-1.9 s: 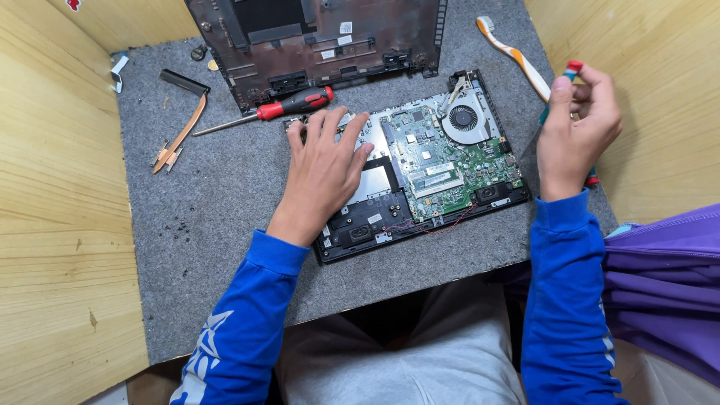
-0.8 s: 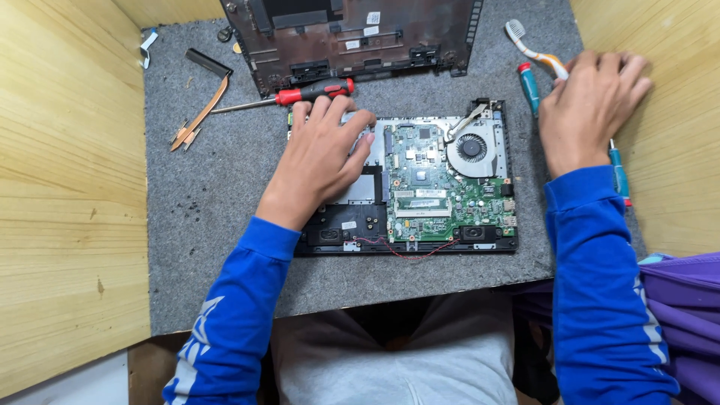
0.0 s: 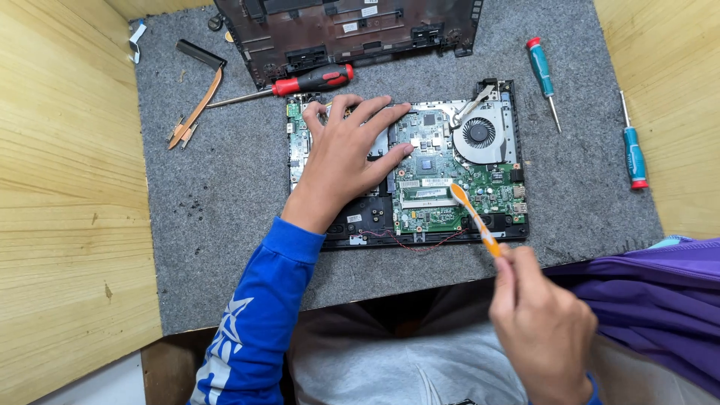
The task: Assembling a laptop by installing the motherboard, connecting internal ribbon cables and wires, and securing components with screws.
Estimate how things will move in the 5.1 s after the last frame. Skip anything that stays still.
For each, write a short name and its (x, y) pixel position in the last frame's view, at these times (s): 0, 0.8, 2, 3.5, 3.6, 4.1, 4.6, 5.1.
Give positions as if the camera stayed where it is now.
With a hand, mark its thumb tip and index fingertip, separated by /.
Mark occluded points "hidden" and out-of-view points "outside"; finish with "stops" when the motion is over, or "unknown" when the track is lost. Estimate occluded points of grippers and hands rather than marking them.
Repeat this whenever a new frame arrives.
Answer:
orange and white toothbrush: (486, 234) (452, 244) (445, 238) stops
left hand: (411, 148)/(408, 107) (391, 201)/(391, 188) (385, 218)/(384, 216) (384, 216)/(380, 215) (385, 216)/(380, 214) (383, 217)/(381, 217) (384, 219)/(384, 219) (400, 242)/(388, 220)
right hand: (499, 264)/(508, 263) (467, 271)/(470, 265) (459, 262)/(461, 258) (456, 261)/(463, 262) stops

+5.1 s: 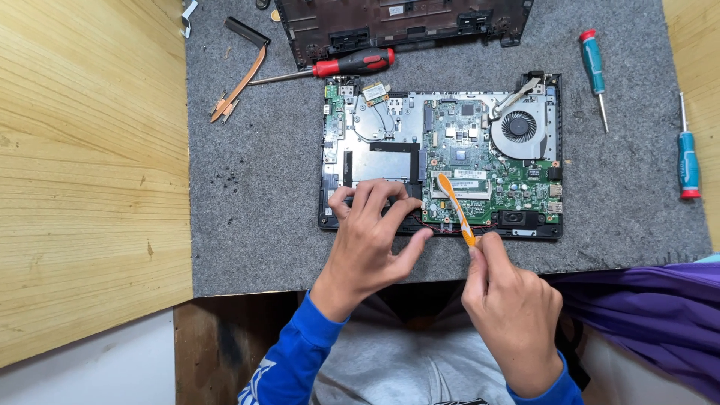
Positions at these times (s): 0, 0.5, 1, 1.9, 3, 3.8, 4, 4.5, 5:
orange and white toothbrush: (467, 231) (458, 232) (424, 254) (365, 244) (614, 192) (584, 116) stops
small wireless card with wires: (375, 92) (375, 92) (375, 92) (375, 92) (375, 92) (375, 92) (375, 92) (404, 96) (419, 114)
left hand: (426, 231)/(416, 208) (418, 230)/(419, 215) (377, 247)/(372, 225) (370, 251)/(369, 231) (370, 152)/(351, 142) (399, 108)/(380, 74) (402, 101)/(368, 105) (406, 108)/(407, 69) (412, 127)/(418, 119)
right hand: (478, 255)/(485, 260) (472, 253)/(480, 259) (442, 267)/(447, 266) (386, 254)/(402, 256) (616, 197)/(632, 190) (539, 82)/(551, 66) (494, 53)/(504, 43) (505, 45)/(507, 44) (507, 48)/(503, 52)

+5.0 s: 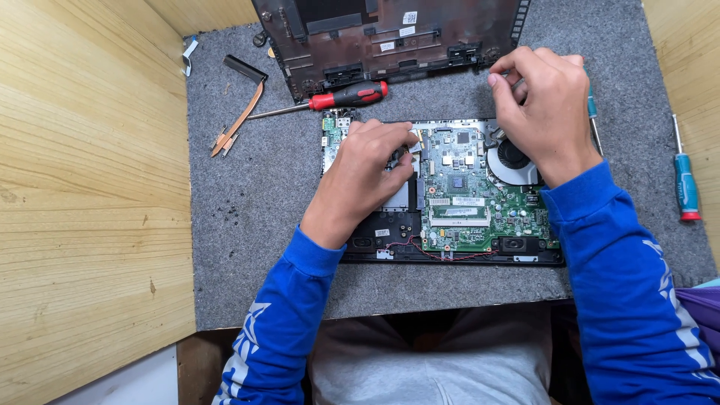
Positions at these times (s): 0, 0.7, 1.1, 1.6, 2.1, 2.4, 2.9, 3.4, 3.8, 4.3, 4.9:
teal precision screwdriver with red cap: (592, 107) (592, 107) (592, 107) (592, 107) (584, 91) (581, 85) (536, 86) (485, 87) (513, 83) (406, 122) (414, 129)
left hand: (407, 156)/(413, 148) (402, 159)/(414, 154) (398, 164)/(404, 160) (381, 166)/(412, 156) (386, 135)/(389, 130) (354, 122)/(356, 120) (196, 116)/(204, 110) (234, 170)/(224, 163) (236, 153)/(240, 158) (360, 111)/(378, 122) (366, 113)/(375, 131)
right hand: (498, 76)/(495, 80) (493, 79)/(493, 84) (490, 82)/(491, 86) (481, 78)/(482, 87) (575, 57)/(590, 51) (564, 86)/(596, 86) unknown

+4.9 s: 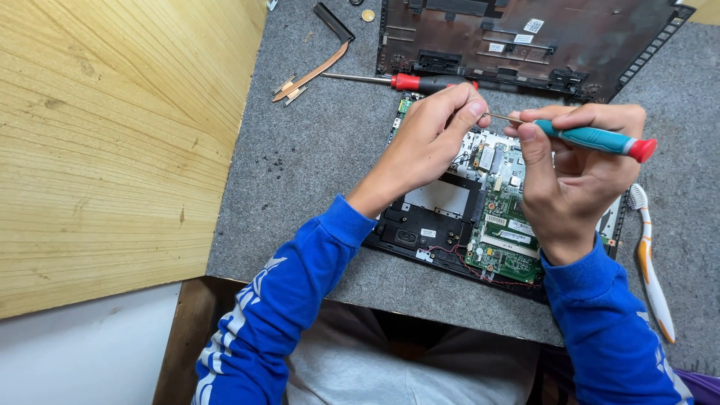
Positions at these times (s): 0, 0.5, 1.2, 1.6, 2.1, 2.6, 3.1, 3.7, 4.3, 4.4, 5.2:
teal precision screwdriver with red cap: (579, 136) (569, 141) (566, 146) (577, 130) (600, 110) (563, 114) (553, 115) (543, 116) (546, 108) stops
left hand: (482, 105)/(478, 127) (477, 103)/(469, 127) (478, 103)/(472, 126) (478, 104)/(486, 125) (481, 150)/(477, 146) (481, 174)/(479, 164) (479, 177)/(480, 163) (478, 173)/(480, 168) (478, 174)/(480, 168) (478, 174)/(482, 166) (476, 173)/(477, 170)
right hand: (527, 116)/(565, 119) (522, 122)/(560, 125) (516, 126)/(550, 128) (520, 116)/(563, 115) (548, 100)/(587, 100) (517, 114)/(549, 107) (509, 120)/(539, 111) (503, 120)/(526, 118) (501, 118)/(520, 115) (500, 119)/(514, 118) (498, 123)/(518, 114)

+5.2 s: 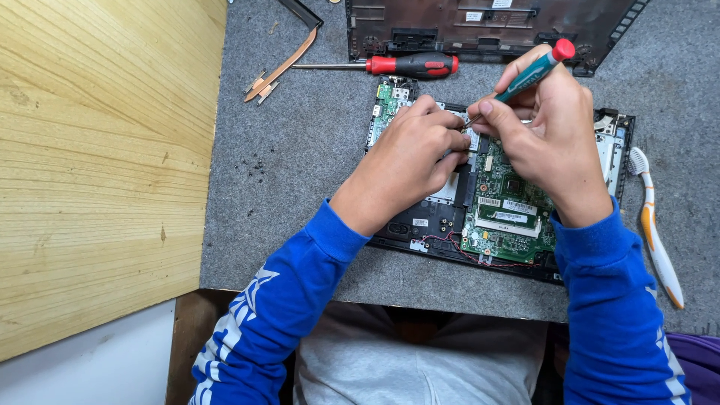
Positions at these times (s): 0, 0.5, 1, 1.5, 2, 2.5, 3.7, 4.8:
teal precision screwdriver with red cap: (524, 81) (536, 83) (524, 87) (517, 88) (516, 83) (516, 79) (506, 88) (525, 75)
left hand: (464, 157)/(464, 153) (464, 158)/(465, 152) (464, 157)/(465, 152) (462, 158)/(463, 153) (473, 118)/(470, 121) (491, 124)/(479, 117) (477, 126)/(478, 127) (472, 114)/(484, 109)
right hand: (481, 102)/(501, 90) (488, 96)/(517, 83) (482, 101)/(504, 92) (474, 102)/(497, 97) (460, 94)/(488, 95) (471, 88)/(510, 85) (463, 101)/(494, 89) (496, 81)/(500, 64)

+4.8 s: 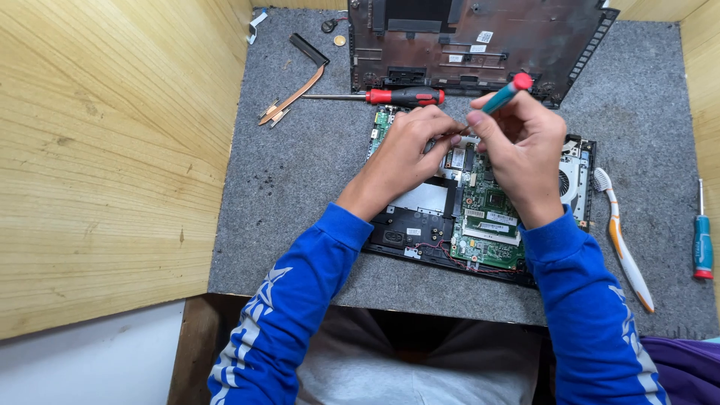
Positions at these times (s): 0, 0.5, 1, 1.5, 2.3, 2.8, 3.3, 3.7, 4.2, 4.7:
teal precision screwdriver with red cap: (496, 102) (546, 102) (585, 139) (519, 151) (601, 103) (563, 77) (547, 112) (561, 119) (554, 128) (532, 143)
left hand: (456, 135)/(466, 131) (334, 128)/(332, 116) (284, 168)/(277, 170) (286, 164)/(288, 168) (369, 122)/(392, 136) (434, 88)/(445, 101) (443, 103)/(427, 99) (463, 109)/(447, 98) (465, 111)/(458, 104) (461, 114)/(452, 107)
right hand: (474, 107)/(476, 94) (537, 87)/(539, 81) (561, 136)/(583, 111) (520, 186)/(512, 132) (635, 99)/(588, 86) (553, 74)/(544, 70) (517, 115)/(518, 113) (520, 117)/(535, 113) (507, 122)/(527, 121) (492, 130)/(508, 132)

